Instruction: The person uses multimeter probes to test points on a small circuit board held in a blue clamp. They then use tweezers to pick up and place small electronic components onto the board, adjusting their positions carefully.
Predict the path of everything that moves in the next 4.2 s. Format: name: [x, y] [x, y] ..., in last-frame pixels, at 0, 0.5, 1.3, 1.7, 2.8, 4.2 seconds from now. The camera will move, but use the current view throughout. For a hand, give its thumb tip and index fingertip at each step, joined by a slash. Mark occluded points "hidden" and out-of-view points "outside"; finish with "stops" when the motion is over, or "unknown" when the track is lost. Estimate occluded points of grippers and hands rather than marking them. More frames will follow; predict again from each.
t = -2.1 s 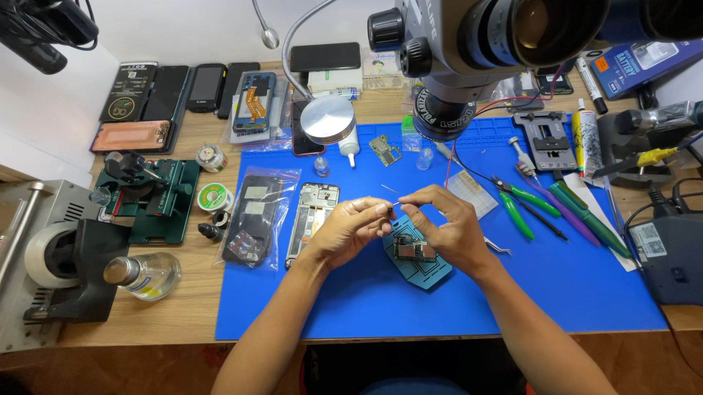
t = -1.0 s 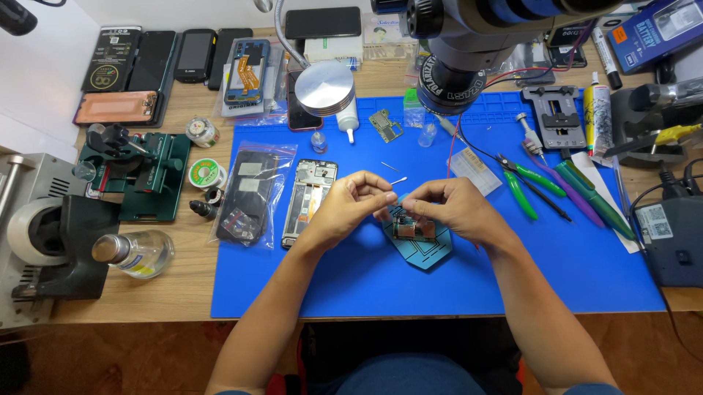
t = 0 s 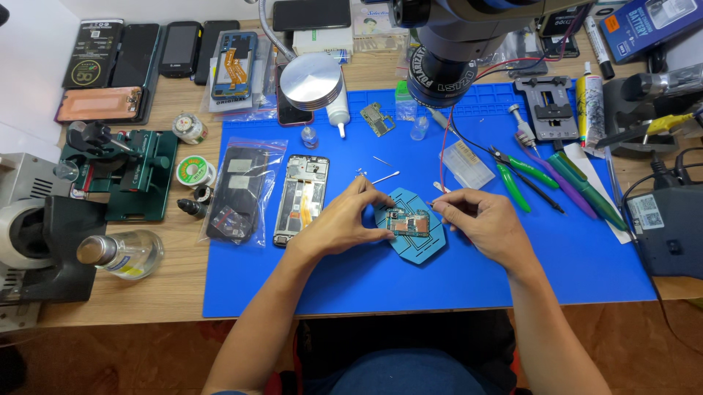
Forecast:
small phone circuit board with copper shields: [408, 223] [407, 223] [399, 210] [400, 210] [396, 215] [396, 221]
teal octagonal board holder pad: [411, 227] [411, 227] [411, 227] [409, 229] [380, 250] [381, 250]
tiny silvery component: [431, 205] hidden hidden hidden [424, 221] [406, 222]
left hand: [391, 239]/[392, 206] [389, 233]/[396, 200] [396, 219]/[395, 188] [394, 234]/[394, 189] [392, 239]/[391, 196] [398, 241]/[401, 221]
right hand: [438, 206]/[436, 204] [434, 215]/[429, 215] [422, 220]/[418, 222] [421, 220]/[418, 220] [432, 223]/[428, 220] [412, 222]/[407, 222]

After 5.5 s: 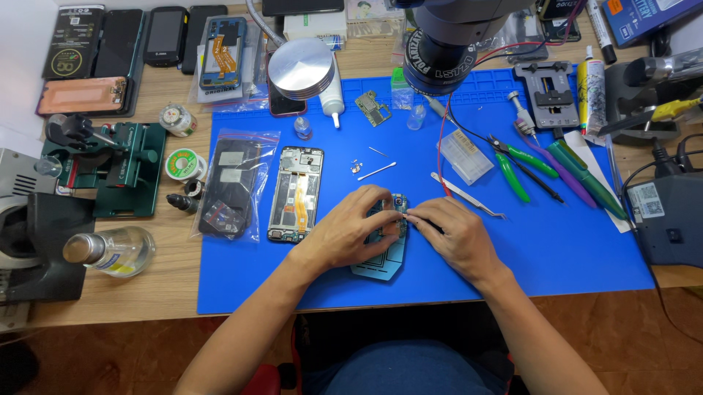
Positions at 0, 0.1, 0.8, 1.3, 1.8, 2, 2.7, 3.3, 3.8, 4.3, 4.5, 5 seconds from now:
tiny silvery component: [404, 215] [409, 215] [404, 212] [407, 215] [403, 210] [402, 209] [398, 202] [398, 201] [407, 212] [402, 214] stops
left hand: [394, 234]/[399, 218] [395, 235]/[400, 219] [394, 235]/[402, 215] [399, 236]/[400, 212] [391, 228]/[388, 206] [392, 231]/[389, 208] [395, 209]/[395, 202] [394, 205]/[395, 197] [398, 232]/[397, 206] [399, 237]/[398, 213] stops
right hand: [410, 214]/[406, 216] [415, 212]/[410, 212] [409, 216]/[405, 211] [416, 219]/[409, 217] [414, 219]/[409, 214] [411, 218]/[406, 215] [402, 208]/[397, 204] [401, 206]/[398, 200] [412, 212]/[408, 211] [409, 216]/[404, 214] stops

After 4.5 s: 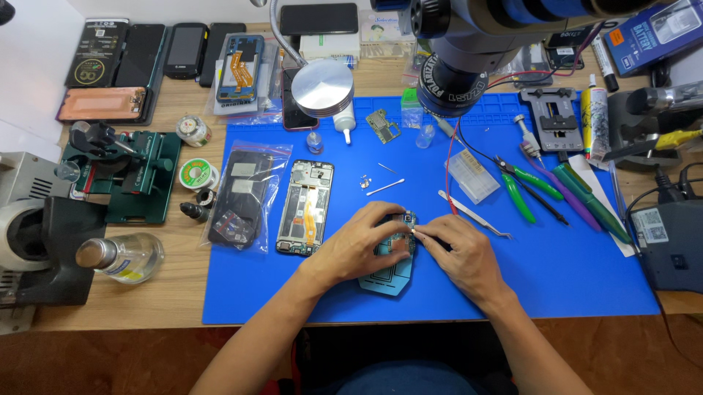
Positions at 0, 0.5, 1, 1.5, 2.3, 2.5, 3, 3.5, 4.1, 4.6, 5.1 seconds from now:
tiny silvery component: [412, 229] [412, 231] [412, 230] [412, 231] [413, 231] [414, 232] [420, 231] [415, 230] [431, 200] stops
left hand: [405, 254]/[409, 230] [406, 252]/[410, 230] [405, 253]/[408, 224] [405, 254]/[404, 227] [405, 252]/[411, 231] [405, 251]/[410, 231] [408, 250]/[411, 231] [405, 248]/[404, 234] [313, 184]/[297, 159] [316, 182]/[308, 153] [336, 181]/[326, 150]
right hand: [419, 232]/[413, 229] [417, 234]/[412, 231] [419, 231]/[416, 230] [419, 231]/[415, 231] [417, 233]/[414, 232] [419, 233]/[415, 231] [424, 231]/[419, 229] [422, 236]/[417, 228] [436, 210]/[431, 199] [435, 211]/[430, 202] [430, 205]/[428, 202]

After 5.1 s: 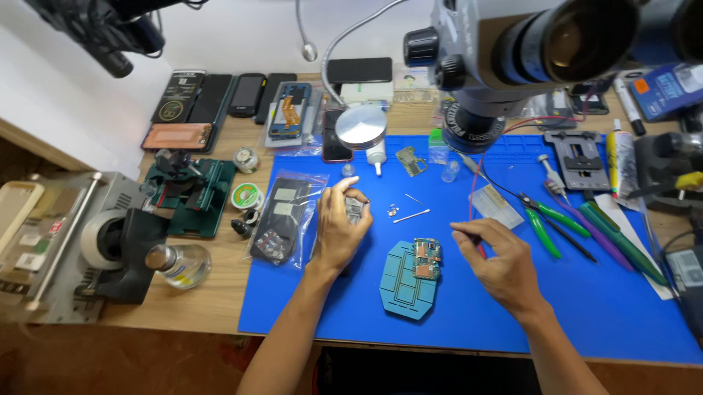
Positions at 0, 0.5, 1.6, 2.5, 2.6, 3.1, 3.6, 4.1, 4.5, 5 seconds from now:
small phone circuit board with copper shields: [427, 258] [427, 258] [430, 256] [418, 231] [416, 232] [415, 234] [414, 235] [411, 235] stops
tiny silvery component: [451, 226] [410, 226] hidden hidden hidden hidden hidden hidden hidden hidden
left hand: [366, 207]/[359, 180] [404, 230]/[404, 200] [419, 275]/[429, 225] [413, 226]/[412, 220] [412, 226]/[410, 220] [415, 228]/[413, 222] stops
right hand: [452, 231]/[450, 228] [414, 227]/[411, 224] [443, 234]/[440, 238] [438, 221]/[434, 225] [438, 221]/[435, 225] [435, 223]/[433, 224] [427, 224]/[429, 224] [427, 226]/[428, 215] [422, 230]/[424, 218] [431, 221]/[426, 218]

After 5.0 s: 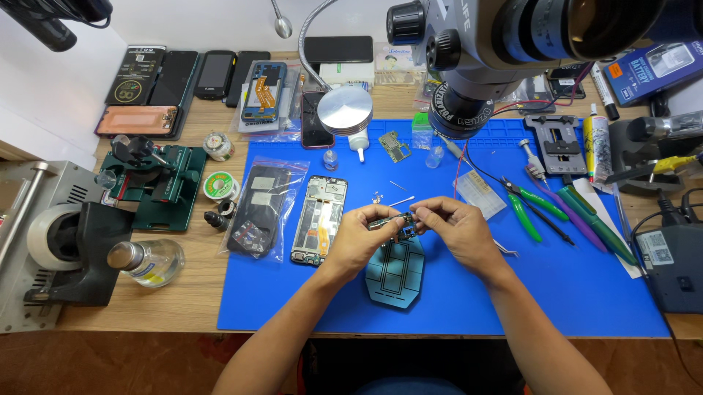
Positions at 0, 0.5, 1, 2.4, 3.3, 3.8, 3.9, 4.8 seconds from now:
small phone circuit board with copper shields: [398, 226] [395, 225] [395, 226] [401, 232] [400, 250] [398, 263] stops
left hand: [402, 222]/[402, 214] [402, 221]/[401, 213] [405, 223]/[403, 215] [404, 230]/[401, 213] [402, 249]/[402, 223] [420, 240]/[428, 226] [453, 258]/[456, 238] [475, 247]/[481, 245]
right hand: [419, 210]/[414, 206] [413, 220]/[412, 212] [413, 217]/[412, 212] [438, 210]/[434, 208] [426, 213]/[445, 224] [448, 227]/[452, 228] [456, 239]/[471, 256] [496, 269]/[498, 263]

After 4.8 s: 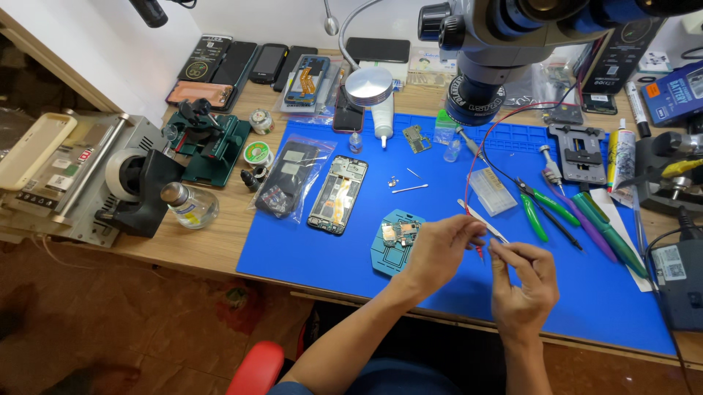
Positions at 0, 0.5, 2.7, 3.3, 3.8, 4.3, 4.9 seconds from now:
small phone circuit board with copper shields: [400, 233] [400, 233] [400, 233] [405, 239] [403, 234] [412, 200] [418, 206]
left hand: [477, 226]/[484, 227] [433, 211]/[433, 211] [529, 251]/[547, 211] [406, 232]/[404, 194] [390, 245]/[386, 196] [414, 225]/[356, 185] [423, 233]/[382, 203]
right hand: [494, 248]/[496, 242] [490, 214]/[515, 240] [540, 222]/[521, 184] [500, 207]/[517, 184] [469, 211]/[473, 198] [423, 214]/[417, 215] [431, 224]/[426, 226]

